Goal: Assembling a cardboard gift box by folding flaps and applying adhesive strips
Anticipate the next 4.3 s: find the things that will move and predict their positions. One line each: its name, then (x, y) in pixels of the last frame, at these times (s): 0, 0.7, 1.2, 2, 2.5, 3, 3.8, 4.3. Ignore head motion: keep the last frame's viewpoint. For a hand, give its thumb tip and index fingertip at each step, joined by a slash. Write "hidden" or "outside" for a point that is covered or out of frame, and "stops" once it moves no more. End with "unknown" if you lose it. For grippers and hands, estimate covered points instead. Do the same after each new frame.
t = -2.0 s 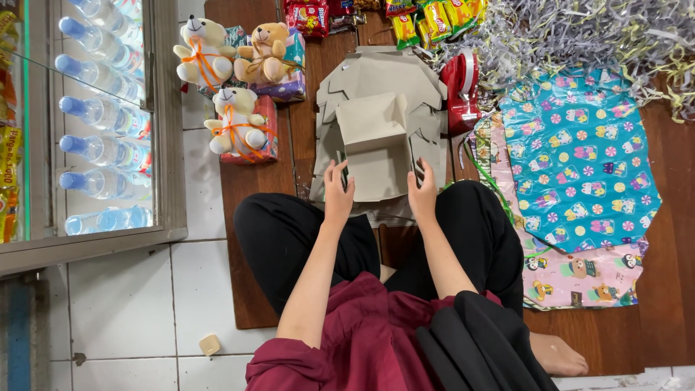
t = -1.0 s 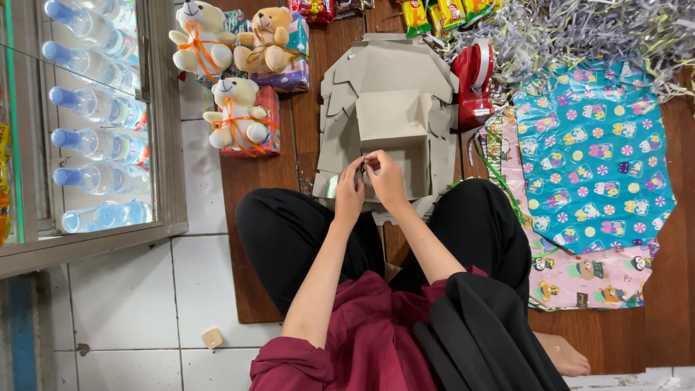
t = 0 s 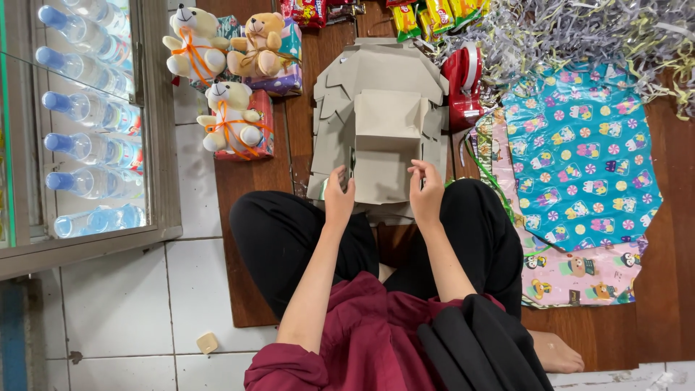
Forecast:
strip of clear tape: hidden hidden hidden (478, 105) (474, 102) (473, 120) (472, 136) (376, 142)
left hand: (352, 179)/(343, 166) (352, 185)/(351, 177) (354, 183)/(351, 176) (352, 167)/(351, 169) (354, 165)/(354, 168) (352, 165)/(352, 168) (351, 166)/(350, 168) (345, 164)/(346, 166)
right hand: (418, 171)/(411, 164) (376, 180)/(356, 157) (376, 188)/(356, 171) (475, 122)/(475, 113) (471, 104)/(470, 108) (471, 123)/(473, 122) (469, 137)/(473, 136) (374, 152)/(377, 132)

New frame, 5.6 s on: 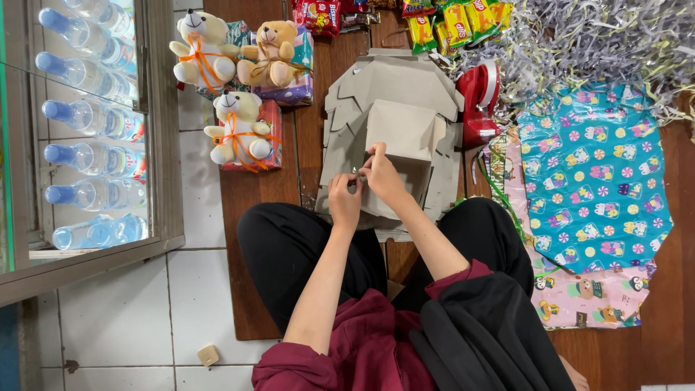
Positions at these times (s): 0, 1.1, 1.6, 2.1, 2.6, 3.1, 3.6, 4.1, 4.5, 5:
open grey cardboard box: (397, 159) (398, 157) (400, 158) (400, 158) (398, 158) (396, 161) (393, 161) (378, 142) stops
left hand: (357, 180)/(357, 183) (351, 178)/(353, 183) (356, 179)/(356, 182) (356, 182)/(352, 174) (352, 180)/(354, 175) (357, 184)/(357, 175) (359, 205)/(354, 194) (356, 188)/(347, 179) (460, 99)/(473, 87) (522, 38)/(538, 24)
right hand: (361, 171)/(370, 156) (371, 170)/(380, 161) (360, 171)/(372, 162) (357, 172)/(370, 162) (359, 174)/(374, 161) (372, 181)/(379, 178) (410, 206)/(426, 195) (439, 184)/(445, 172) (554, 111)/(560, 97) (602, 39)/(640, 43)

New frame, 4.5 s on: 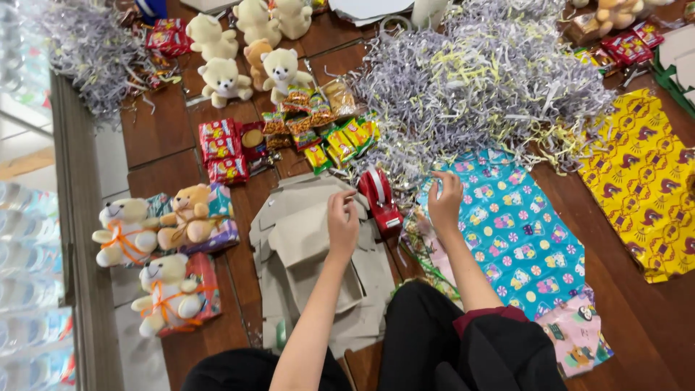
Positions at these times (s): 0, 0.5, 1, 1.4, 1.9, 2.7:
handful of shredded paper: (451, 114) (451, 114) (443, 112) (430, 107) (405, 108) (383, 125)
left hand: (349, 204)/(356, 192) (385, 143)/(392, 132) (388, 120)/(396, 108) (388, 114)/(399, 101) (394, 113)/(385, 91) (376, 133)/(372, 135)
right hand: (434, 186)/(432, 175) (454, 121)/(483, 116) (431, 120)/(449, 121) (433, 103)/(444, 105) (416, 110)/(420, 94) (416, 175)/(453, 137)

